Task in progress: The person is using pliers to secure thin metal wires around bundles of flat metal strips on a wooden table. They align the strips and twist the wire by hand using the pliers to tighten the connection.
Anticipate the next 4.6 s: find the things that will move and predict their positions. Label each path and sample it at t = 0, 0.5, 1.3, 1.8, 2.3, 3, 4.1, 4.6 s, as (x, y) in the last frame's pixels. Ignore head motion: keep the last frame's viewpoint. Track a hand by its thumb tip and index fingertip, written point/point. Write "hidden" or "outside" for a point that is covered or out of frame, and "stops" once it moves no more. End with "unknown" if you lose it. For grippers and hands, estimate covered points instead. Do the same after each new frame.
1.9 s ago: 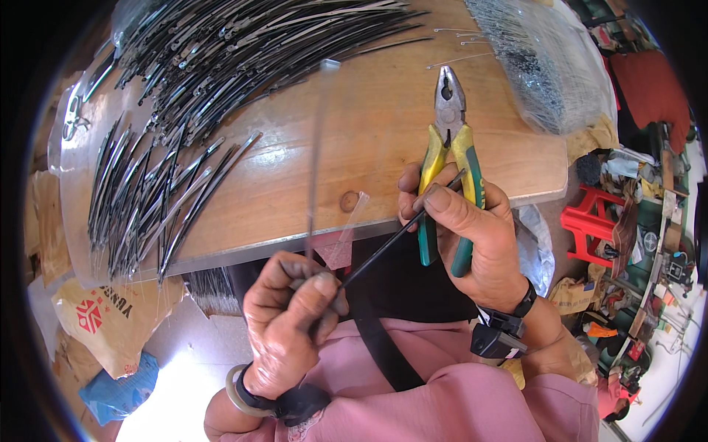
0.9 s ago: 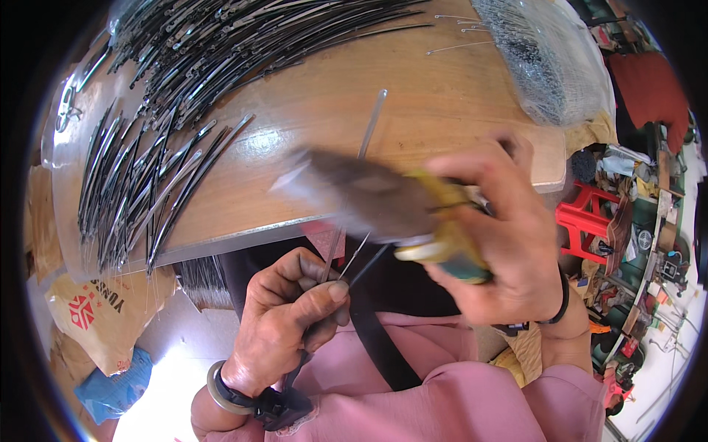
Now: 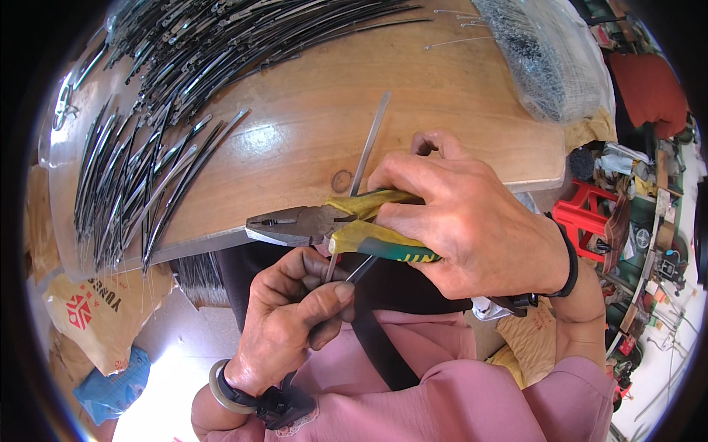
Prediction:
yellow and green pliers: (337, 225) (339, 267) (404, 259) (274, 233) (342, 61) (513, 114) (563, 156) (614, 153)
hinged flat metal strips: (331, 276) (318, 315) (323, 277) (211, 231) (181, 173) hidden (181, 106) (352, 243)
thin metal wire: (361, 266) (296, 369) hidden hidden hidden hidden hidden hidden
thin metal wire: hidden hidden hidden hidden hidden (457, 181) (454, 244) (489, 218)
left hand: (345, 286)/(340, 277) (349, 298)/(360, 301) (325, 272)/(328, 266) (206, 259)/(207, 267) (177, 224)/(177, 194) (398, 219)/(418, 187) (178, 152)/(182, 148) (372, 256)/(372, 233)
right hand: (417, 246)/(389, 224) (404, 284)/(399, 253) (420, 304)/(410, 267) (334, 270)/(339, 225) (416, 96)/(422, 66) (479, 177)/(479, 163) (542, 203)/(535, 190) (589, 197)/(577, 174)

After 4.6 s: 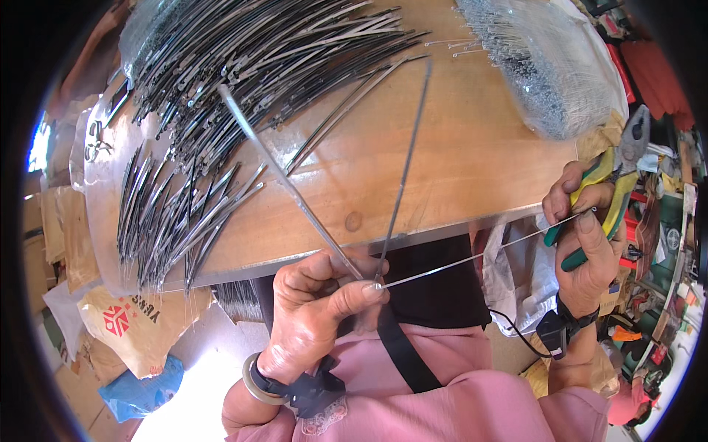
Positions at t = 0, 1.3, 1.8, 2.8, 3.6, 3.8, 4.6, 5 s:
yellow and green pliers: (615, 175) (428, 240) (405, 289) (353, 270) (427, 49) (411, 50) (606, 135) (624, 150)
hinged flat metal strips: (363, 276) (370, 295) (366, 313) (286, 275) (235, 220) (244, 216) stops
hinged flat metal strips: (337, 110) (337, 110) (337, 110) (337, 110) (337, 110) (337, 110) (289, 225) (341, 278)
thin metal wire: (482, 254) (404, 284) hidden hidden hidden hidden hidden hidden
thin metal wire: hidden hidden hidden hidden hidden hidden (491, 211) (463, 246)
left hand: (379, 287)/(381, 268) (381, 310)/(379, 311) (385, 309)/(397, 282) (292, 277)/(293, 274) (171, 245)/(157, 225) (242, 240)/(236, 212) (288, 257)/(286, 211) (357, 299)/(357, 273)
right hand: (587, 225)/(578, 201) (470, 273)/(460, 241) (447, 296)/(447, 276) (402, 309)/(400, 275) (475, 78)/(474, 67) (470, 76)/(470, 60) (578, 184)/(572, 171) (589, 213)/(585, 191)

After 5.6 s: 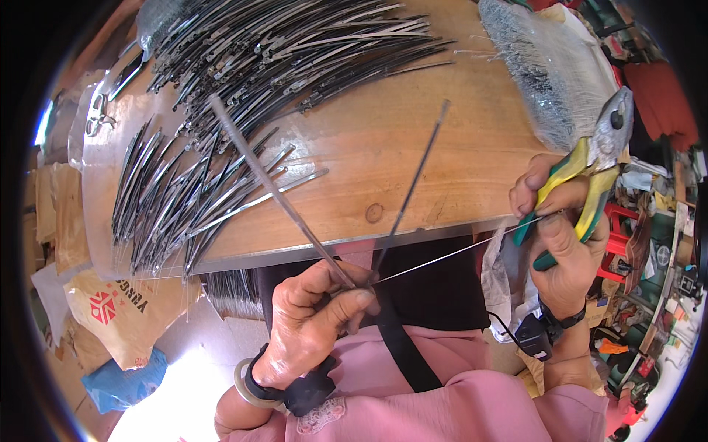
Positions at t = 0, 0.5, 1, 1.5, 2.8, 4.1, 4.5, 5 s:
yellow and green pliers: (592, 166) (562, 171) (461, 218) (415, 235) (431, 256) (406, 260) stops
hinged flat metal strips: (352, 282) (367, 278) (372, 284) (369, 284) (375, 259) (359, 278) stops
thin metal wire: (465, 249) (451, 251) (417, 263) (398, 276) hidden hidden hidden hidden
left hand: (363, 292)/(365, 281) (379, 289)/(381, 277) (383, 305)/(383, 299) (372, 306)/(382, 279) (373, 266)/(357, 256) (365, 256)/(343, 249) stops
right hand: (544, 235)/(543, 206) (521, 232)/(517, 212) (462, 248)/(466, 219) (467, 265)/(461, 238) (444, 306)/(445, 262) (421, 294)/(429, 260) (420, 292)/(426, 260) (417, 287)/(423, 259)

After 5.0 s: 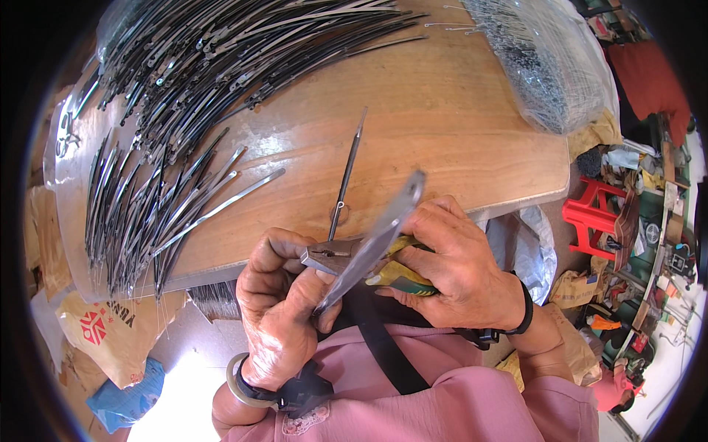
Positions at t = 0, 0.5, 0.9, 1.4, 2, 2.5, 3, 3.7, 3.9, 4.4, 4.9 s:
yellow and green pliers: (374, 261) (364, 268) (370, 269) (432, 230) (394, 279) (458, 154) (390, 22) hidden (637, 77) (612, 118) (494, 164)
hinged flat metal strips: (329, 287) (339, 287) (345, 284) (316, 265) (329, 277) (154, 276) (197, 252) hidden hidden hidden hidden
hinged flat metal strips: hidden hidden hidden hidden hidden hidden hidden hidden (280, 85) (323, 235) (292, 251)
thin metal wire: hidden hidden hidden hidden hidden hidden hidden (612, 38) (584, 66) (458, 181) (335, 259)
left hand: (327, 263)/(307, 255) (338, 255)/(327, 242) (337, 254)/(332, 242) (324, 254)/(323, 252) (324, 287)/(307, 281) (137, 294)/(128, 283) (176, 265)/(172, 245) (265, 88)/(260, 85) (242, 114)/(242, 109) (319, 278)/(329, 239) (304, 275)/(298, 252)
right hand: (394, 290)/(398, 261) (392, 293)/(390, 266) (390, 289)/(396, 269) (406, 301)/(416, 262) (410, 325)/(406, 286) (440, 208)/(436, 159) (449, 47)/(448, 36) unknown

